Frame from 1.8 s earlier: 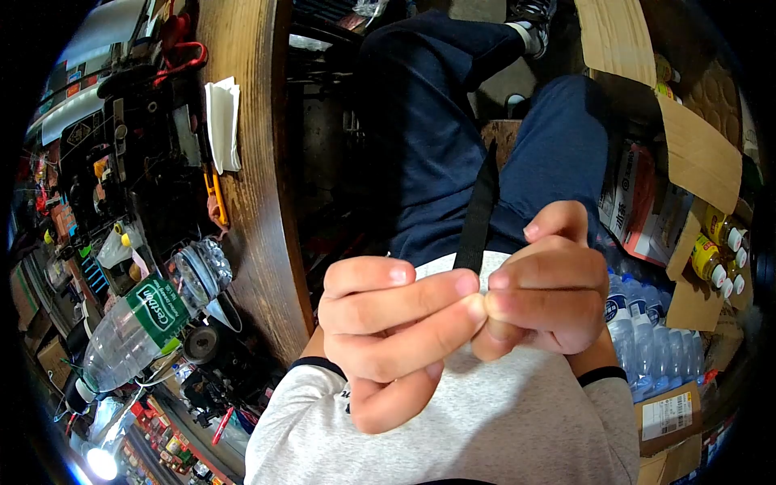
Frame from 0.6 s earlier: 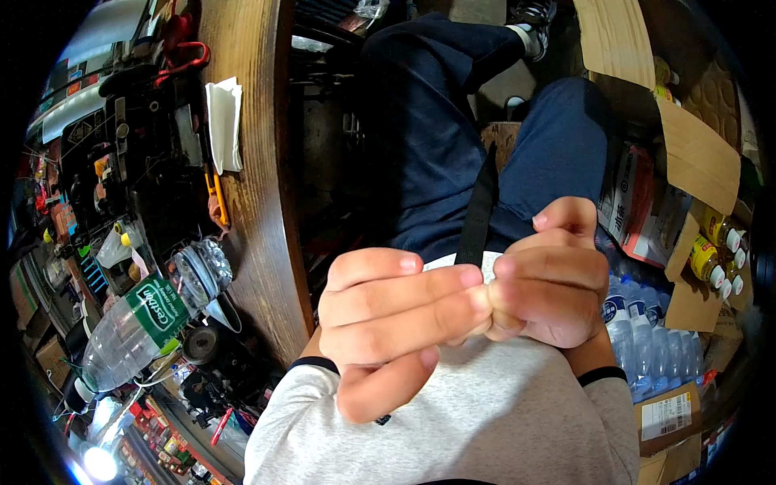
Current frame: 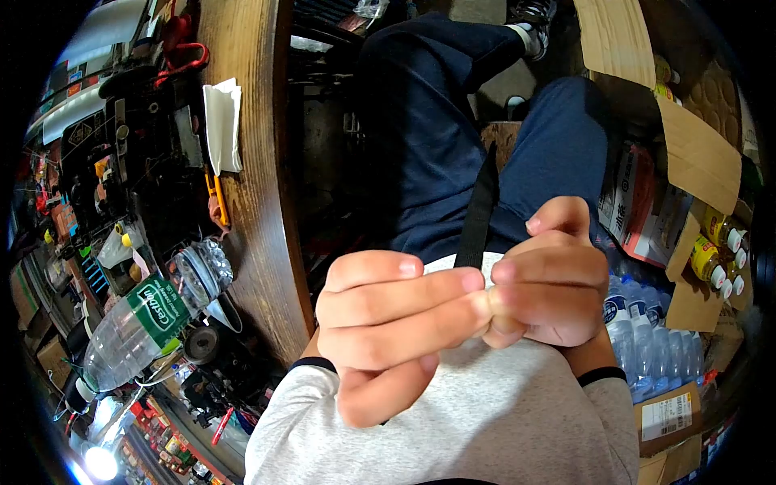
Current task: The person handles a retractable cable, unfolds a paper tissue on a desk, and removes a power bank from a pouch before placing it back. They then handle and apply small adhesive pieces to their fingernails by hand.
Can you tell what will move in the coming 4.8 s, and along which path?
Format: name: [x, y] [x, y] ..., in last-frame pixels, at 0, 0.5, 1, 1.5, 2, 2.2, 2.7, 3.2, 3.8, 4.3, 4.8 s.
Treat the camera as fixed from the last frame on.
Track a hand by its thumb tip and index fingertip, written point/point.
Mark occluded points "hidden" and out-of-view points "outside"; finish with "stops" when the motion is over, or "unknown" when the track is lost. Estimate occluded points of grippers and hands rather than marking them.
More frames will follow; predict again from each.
left hand: [506, 318]/[417, 357] [514, 303]/[430, 359] [506, 331]/[426, 371] [521, 313]/[431, 366] [510, 326]/[420, 365] [519, 316]/[428, 364] [500, 330]/[419, 364] [492, 320]/[418, 346] [459, 321]/[399, 317] [448, 319]/[386, 299] [447, 326]/[387, 300]
right hand: [477, 303]/[496, 295] [472, 306]/[494, 299] [475, 315]/[493, 305] [467, 317]/[494, 306] [462, 306]/[492, 306] [468, 297]/[496, 299] [468, 292]/[493, 291] [467, 300]/[497, 288] [453, 313]/[484, 277] [452, 310]/[480, 280] [453, 313]/[477, 285]

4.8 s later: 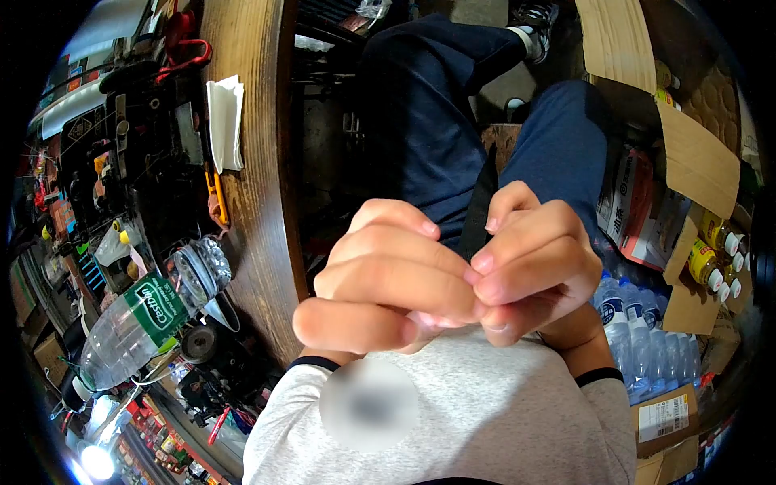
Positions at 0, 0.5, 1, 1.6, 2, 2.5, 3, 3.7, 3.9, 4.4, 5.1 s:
left hand: [455, 327]/[394, 301] [462, 327]/[396, 304] [477, 326]/[377, 307] [460, 335]/[391, 309] [442, 345]/[393, 327] [445, 348]/[381, 329] [467, 335]/[389, 327] [485, 324]/[399, 319] [494, 323]/[400, 318] [492, 324]/[394, 322] [468, 330]/[407, 340]
right hand: [458, 314]/[483, 286] [458, 310]/[480, 288] [459, 335]/[482, 292] [466, 327]/[486, 295] [486, 326]/[490, 295] [477, 330]/[487, 297] [488, 317]/[487, 291] [483, 317]/[491, 289] [480, 318]/[492, 284] [468, 327]/[532, 300] [481, 311]/[562, 332]

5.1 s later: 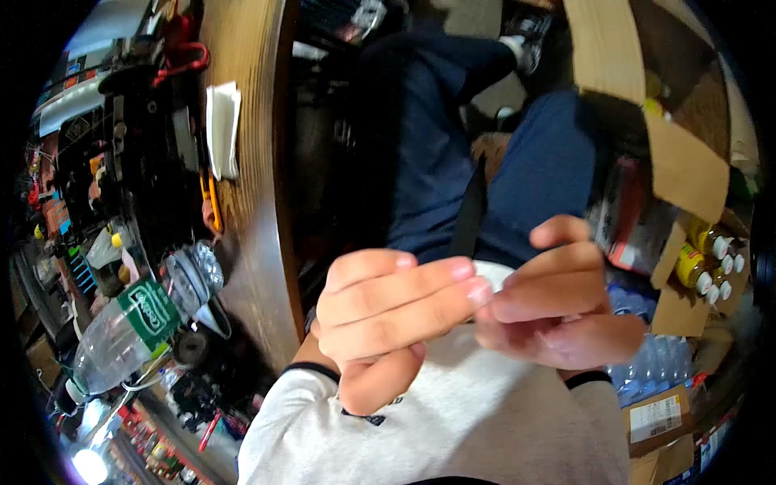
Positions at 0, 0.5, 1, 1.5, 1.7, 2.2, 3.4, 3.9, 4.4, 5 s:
small translucent adhesive piece: [491, 295] [480, 196] [454, 242] [379, 344] [370, 356] [389, 347] [693, 246] [678, 199] [658, 244] [665, 243]
left hand: [458, 332]/[400, 343] [461, 219]/[435, 265] [429, 282]/[406, 306] [374, 361]/[359, 374] [366, 370]/[357, 380] [381, 362]/[371, 376] [668, 251]/[686, 256] [651, 212]/[655, 218] [651, 259]/[612, 247] [651, 251]/[622, 236]
right hand: [470, 315]/[546, 333] [480, 211]/[555, 229] [460, 246]/[536, 275] [401, 334]/[438, 384] [393, 346]/[418, 390] [409, 335]/[435, 377] [680, 252]/[702, 281] [669, 210]/[696, 237] [649, 251]/[692, 297] [646, 259]/[691, 315]

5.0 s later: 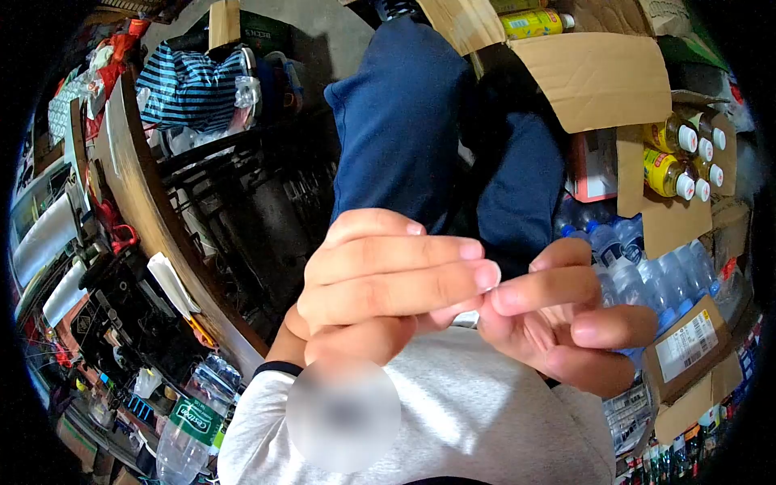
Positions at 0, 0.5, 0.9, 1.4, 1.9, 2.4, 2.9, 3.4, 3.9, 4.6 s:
small translucent adhesive piece: [497, 279] [500, 290] [501, 292] [501, 290] [501, 292] [504, 295] [505, 295] [502, 295] [501, 294] [500, 288]
left hand: [467, 303]/[405, 311] [466, 317]/[423, 340] [477, 321]/[423, 345] [479, 319]/[427, 345] [474, 322]/[424, 345] [472, 327]/[425, 345] [472, 332]/[426, 345] [469, 334]/[424, 345] [464, 327]/[418, 341] [465, 305]/[410, 324]
right hand: [469, 308]/[564, 363] [485, 318]/[562, 360] [489, 324]/[560, 365] [488, 324]/[561, 365] [492, 323]/[570, 364] [484, 326]/[560, 364] [482, 332]/[561, 370] [476, 322]/[563, 366] [469, 323]/[560, 368] [469, 315]/[542, 368]

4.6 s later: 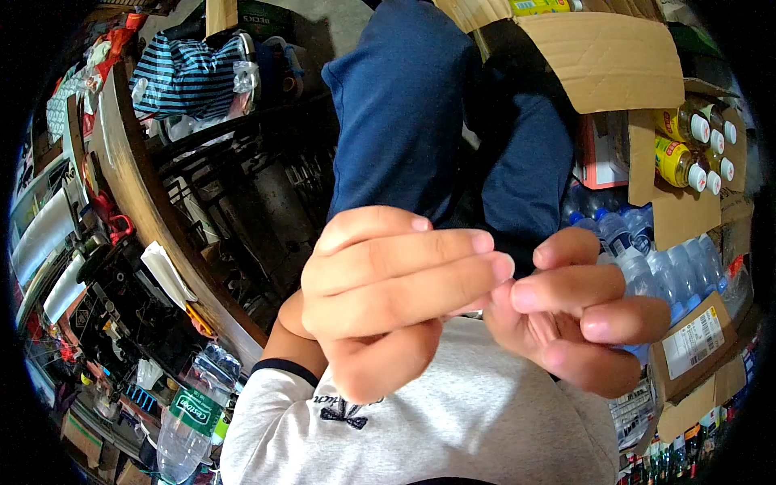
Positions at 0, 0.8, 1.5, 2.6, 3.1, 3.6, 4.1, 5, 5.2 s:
small translucent adhesive piece: [512, 276] [506, 275] [507, 284] [502, 285] [503, 293] [504, 297] [504, 298] [504, 290] [502, 289]
left hand: [470, 295]/[408, 317] [479, 297]/[433, 302] [480, 300]/[420, 313] [476, 309]/[412, 344] [472, 326]/[412, 354] [462, 328]/[409, 351] [464, 336]/[412, 352] [471, 327]/[413, 344] [482, 323]/[414, 346]
right hand: [476, 306]/[557, 370] [527, 327]/[576, 325] [498, 299]/[533, 279] [486, 304]/[524, 289] [481, 313]/[519, 298] [479, 314]/[513, 296] [469, 307]/[510, 296] [469, 309]/[513, 290] [468, 302]/[515, 294]

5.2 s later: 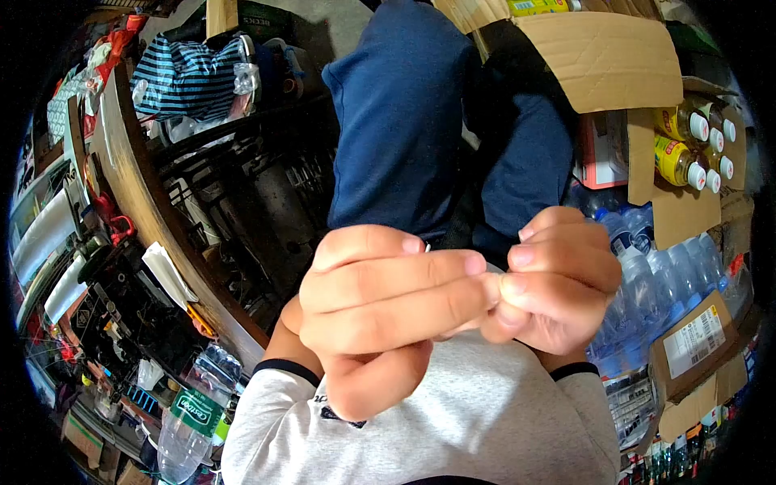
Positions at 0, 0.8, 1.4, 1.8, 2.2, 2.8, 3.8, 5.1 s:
small translucent adhesive piece: [500, 286] [505, 288] [508, 291] [509, 284] [505, 308] [504, 307] [515, 300] [501, 305]
left hand: [480, 320]/[413, 343] [476, 332]/[418, 349] [476, 342]/[425, 351] [451, 341]/[411, 340] [475, 320]/[411, 342] [490, 322]/[425, 357] [497, 312]/[426, 353] [475, 320]/[409, 354]
right hand: [467, 299]/[513, 291] [474, 307]/[518, 296] [472, 309]/[519, 290] [485, 285]/[515, 262] [490, 324]/[506, 280] [490, 320]/[516, 299] [478, 313]/[520, 306] [463, 317]/[509, 305]

